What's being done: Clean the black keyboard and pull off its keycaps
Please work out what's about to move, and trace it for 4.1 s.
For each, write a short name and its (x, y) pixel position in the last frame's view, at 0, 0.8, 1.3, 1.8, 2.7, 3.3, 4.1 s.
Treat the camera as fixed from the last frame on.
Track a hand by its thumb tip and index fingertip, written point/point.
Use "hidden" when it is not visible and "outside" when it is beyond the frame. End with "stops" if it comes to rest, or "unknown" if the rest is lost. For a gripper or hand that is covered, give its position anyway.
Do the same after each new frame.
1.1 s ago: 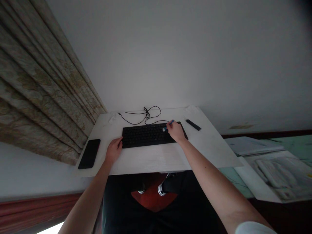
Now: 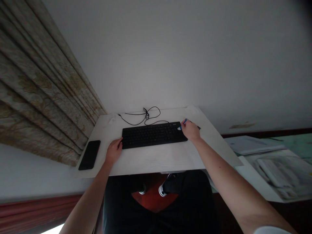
small blue cleaning brush: (182, 125) (190, 123) (126, 134) (125, 134) (134, 133) (146, 132) (151, 130)
right hand: (182, 124)/(182, 124) (187, 124)/(188, 124) (125, 135)/(126, 134) (126, 134)/(127, 133) (135, 132)/(136, 131) (146, 131)/(146, 131) (151, 130)/(151, 129)

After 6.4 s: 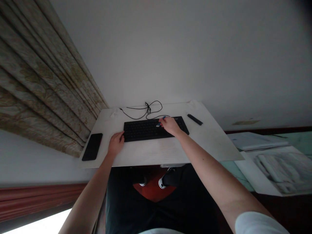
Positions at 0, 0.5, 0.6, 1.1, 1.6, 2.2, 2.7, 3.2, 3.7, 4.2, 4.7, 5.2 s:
small blue cleaning brush: (161, 122) (166, 122) (169, 122) (171, 121) (176, 120) (178, 121) (182, 120) (189, 120) (138, 127) (131, 128) (137, 127) (130, 129)
left hand: (123, 137)/(125, 132) (123, 137)/(125, 132) (123, 136)/(125, 132) (123, 137)/(125, 132) (123, 137)/(125, 132) (123, 137)/(125, 132) (123, 137)/(125, 132) (123, 136)/(125, 132) (122, 137)/(124, 132) (130, 138)/(126, 131) stops
right hand: (159, 120)/(158, 124) (164, 119)/(164, 124) (167, 119)/(166, 123) (169, 118)/(168, 122) (174, 118)/(173, 122) (179, 118)/(177, 122) (182, 118)/(181, 122) (188, 119)/(187, 122) (137, 125)/(136, 129) (130, 127)/(130, 131) (136, 125)/(137, 129) (129, 128)/(129, 133)

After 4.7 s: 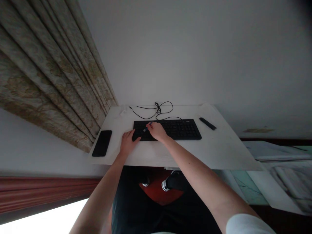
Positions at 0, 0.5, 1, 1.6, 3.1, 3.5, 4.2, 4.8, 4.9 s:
small blue cleaning brush: (148, 127) (141, 129) (147, 128) (147, 128) (163, 126) (172, 127) (171, 126) (174, 127) (175, 127)
right hand: (147, 125)/(147, 129) (140, 127)/(139, 132) (147, 126)/(146, 130) (147, 127)/(145, 131) (163, 125)/(161, 129) (169, 124)/(169, 129) (171, 124)/(169, 129) (175, 125)/(173, 129) (175, 125)/(174, 130)

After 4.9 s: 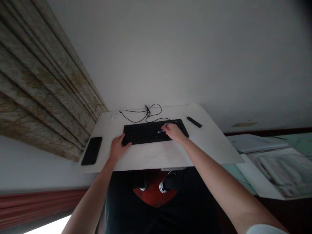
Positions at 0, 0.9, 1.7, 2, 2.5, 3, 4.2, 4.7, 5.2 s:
small blue cleaning brush: (163, 128) (177, 126) (186, 126) (185, 126) (186, 126) (164, 127) (147, 130) (169, 128) (187, 125)
right hand: (163, 127)/(162, 131) (177, 124)/(175, 129) (185, 124)/(184, 127) (185, 124)/(184, 127) (187, 124)/(185, 128) (165, 124)/(163, 127) (145, 129)/(145, 132) (169, 127)/(167, 130) (187, 124)/(185, 126)

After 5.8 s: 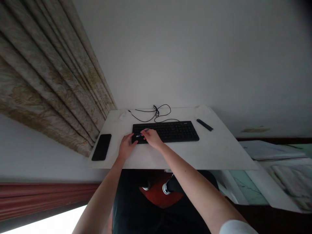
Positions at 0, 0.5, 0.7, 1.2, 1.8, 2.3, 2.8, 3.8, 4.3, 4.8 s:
small blue cleaning brush: (142, 133) (143, 133) (136, 134) (138, 135) (146, 133) (148, 133) (156, 132) (169, 131) (179, 131) (183, 132)
right hand: (143, 131)/(140, 135) (140, 131)/(140, 136) (135, 133)/(135, 137) (138, 132)/(139, 136) (145, 132)/(146, 136) (148, 131)/(149, 135) (155, 131)/(155, 134) (169, 130)/(170, 133) (178, 129)/(178, 133) (183, 131)/(183, 134)

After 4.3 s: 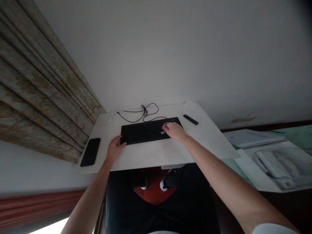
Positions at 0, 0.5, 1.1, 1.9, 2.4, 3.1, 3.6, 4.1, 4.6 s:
small blue cleaning brush: (165, 128) (168, 129) (184, 125) (181, 126) (173, 127) (123, 135) (124, 137) (128, 137) (134, 138)
right hand: (163, 127)/(164, 130) (168, 127)/(169, 130) (181, 124)/(183, 129) (180, 125)/(180, 129) (173, 126)/(173, 129) (123, 134)/(122, 137) (123, 137)/(123, 139) (127, 137)/(126, 139) (133, 137)/(132, 139)

